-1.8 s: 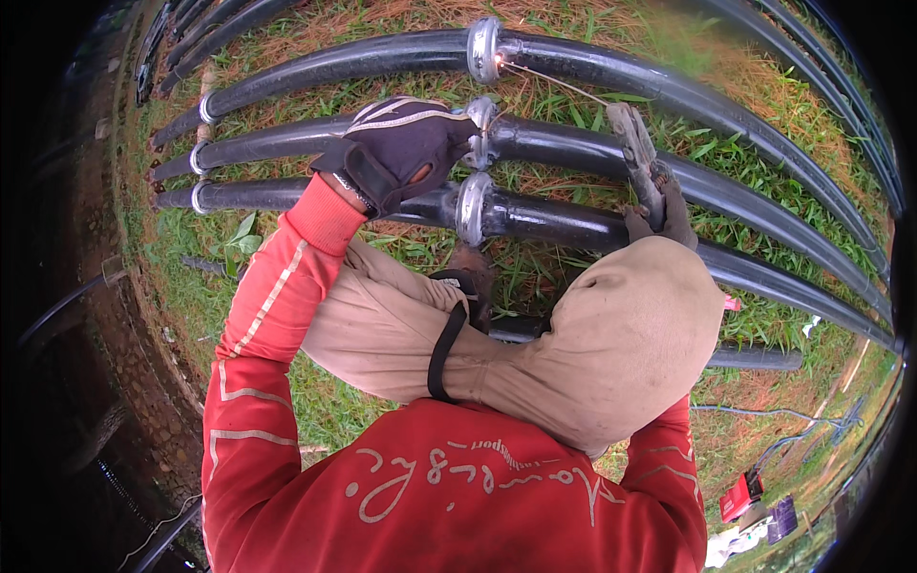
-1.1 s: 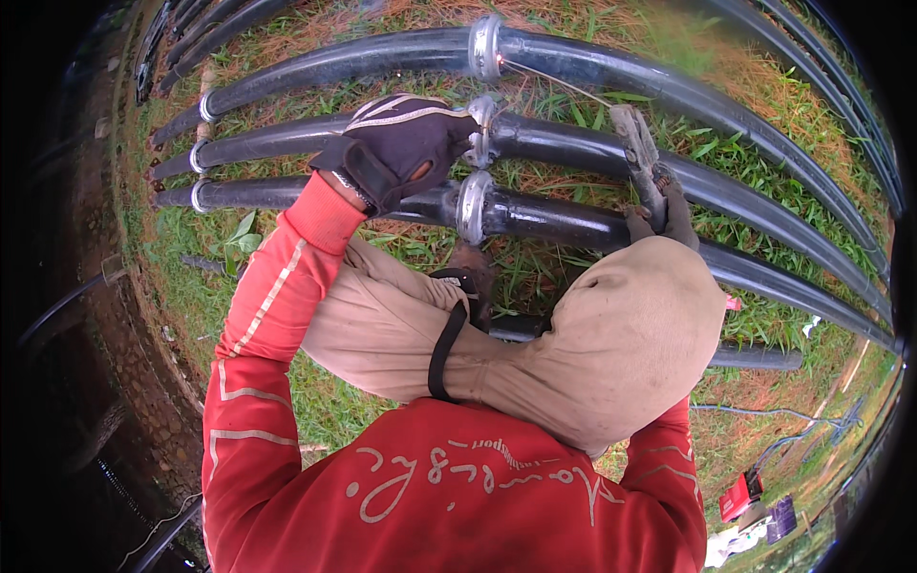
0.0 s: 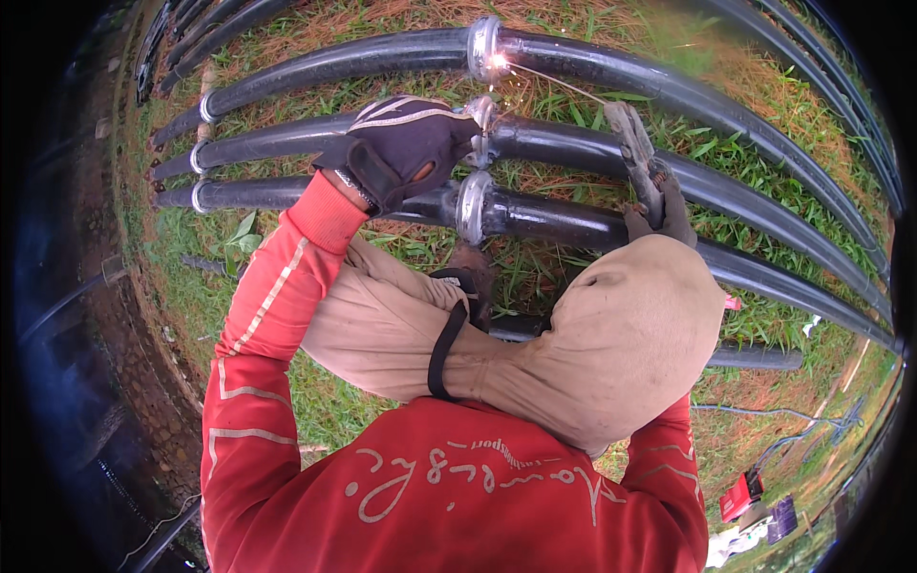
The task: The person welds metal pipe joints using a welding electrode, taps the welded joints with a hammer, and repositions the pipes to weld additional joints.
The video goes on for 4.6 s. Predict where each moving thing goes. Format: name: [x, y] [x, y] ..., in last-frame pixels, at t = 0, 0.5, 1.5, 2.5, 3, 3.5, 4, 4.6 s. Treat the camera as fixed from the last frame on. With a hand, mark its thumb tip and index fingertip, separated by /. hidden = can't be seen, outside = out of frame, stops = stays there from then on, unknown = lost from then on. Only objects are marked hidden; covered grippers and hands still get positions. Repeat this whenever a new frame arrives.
welding electrode holder with electrode: [638, 158] [654, 156] [639, 158] [689, 113] [661, 106] [655, 104] [654, 104] [685, 97]
left hand: [471, 153]/[482, 136] [470, 149]/[483, 129] [464, 152]/[476, 135] [409, 6]/[412, 11] [414, 11]/[416, 17] [415, 14]/[418, 19] [417, 12]/[418, 18] [411, 9]/[416, 11]
right hand: [633, 208]/[657, 177] [641, 207]/[670, 182] [629, 209]/[658, 180] [680, 175]/[688, 154] [659, 164]/[670, 139] [652, 160]/[666, 136] [650, 160]/[666, 130] [667, 154]/[687, 127]

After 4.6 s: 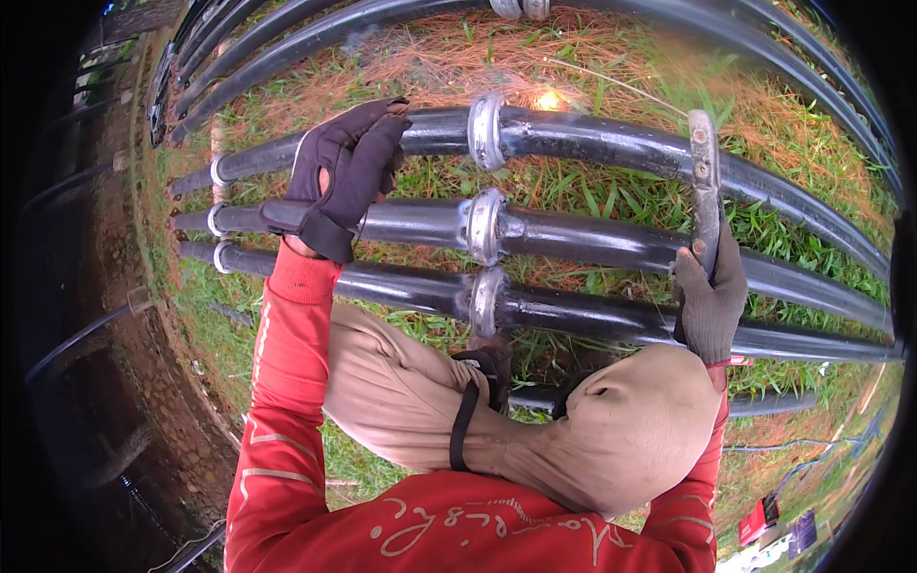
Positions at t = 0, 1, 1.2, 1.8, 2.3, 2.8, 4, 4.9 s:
welding electrode holder with electrode: [705, 183] [664, 191] [664, 190] [666, 192] [661, 190] [665, 191] [676, 187] [664, 191]
right hand: [681, 254]/[705, 216] [661, 262]/[683, 214] [660, 261]/[685, 212] [660, 259]/[686, 212] [656, 259]/[682, 209] [659, 259]/[687, 211] [661, 257]/[689, 210] [657, 260]/[683, 214]

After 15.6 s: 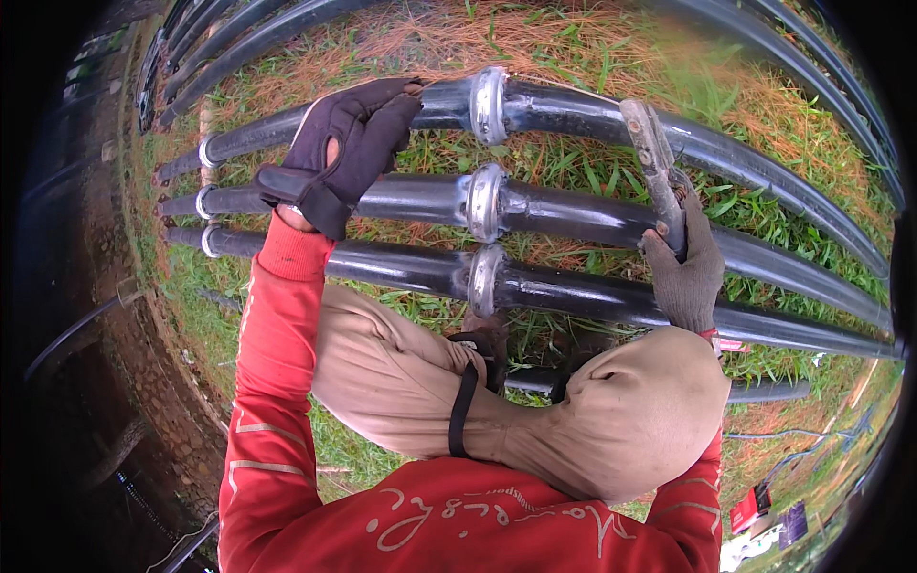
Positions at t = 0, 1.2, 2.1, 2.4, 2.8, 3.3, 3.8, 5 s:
welding electrode holder with electrode: [655, 169] [652, 168] [648, 168] [647, 169] [685, 158] [754, 184] [830, 213] [817, 157]
thin metal filler rod: [418, 86] [417, 85] [416, 82] [418, 81] [400, 75] [309, 115] [151, 219] [346, 123]
left hand: [417, 102]/[419, 91] [416, 98]/[419, 94] [412, 94]/[417, 87] [413, 95]/[417, 88] [404, 84]/[408, 80] [301, 45]/[323, 50] [94, 140]/[115, 115] [351, 79]/[371, 66]
right hand: [651, 234]/[681, 192] [648, 233]/[675, 191] [648, 234]/[677, 191] [646, 232]/[676, 190] [663, 225]/[687, 183] [719, 236]/[728, 218] [801, 265]/[809, 245] [776, 362]/[876, 253]

